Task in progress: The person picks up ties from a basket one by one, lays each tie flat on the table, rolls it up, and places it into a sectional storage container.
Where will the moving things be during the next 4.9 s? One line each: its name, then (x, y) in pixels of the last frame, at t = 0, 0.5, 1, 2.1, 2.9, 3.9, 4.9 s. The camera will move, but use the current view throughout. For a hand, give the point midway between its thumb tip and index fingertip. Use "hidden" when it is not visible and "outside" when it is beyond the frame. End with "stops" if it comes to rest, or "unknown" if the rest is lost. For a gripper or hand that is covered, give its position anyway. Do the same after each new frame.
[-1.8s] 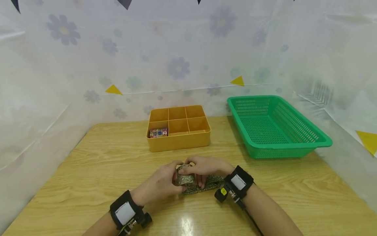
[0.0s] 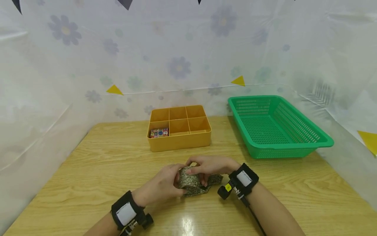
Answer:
olive green patterned tie: (191, 181) (191, 180) (191, 181) (188, 181) (191, 178) (184, 146) (184, 124)
left hand: (188, 179) (186, 183) (190, 179) (188, 175) (197, 180) (187, 148) (184, 127)
right hand: (188, 172) (190, 170) (186, 173) (194, 175) (195, 176) (206, 132) (207, 126)

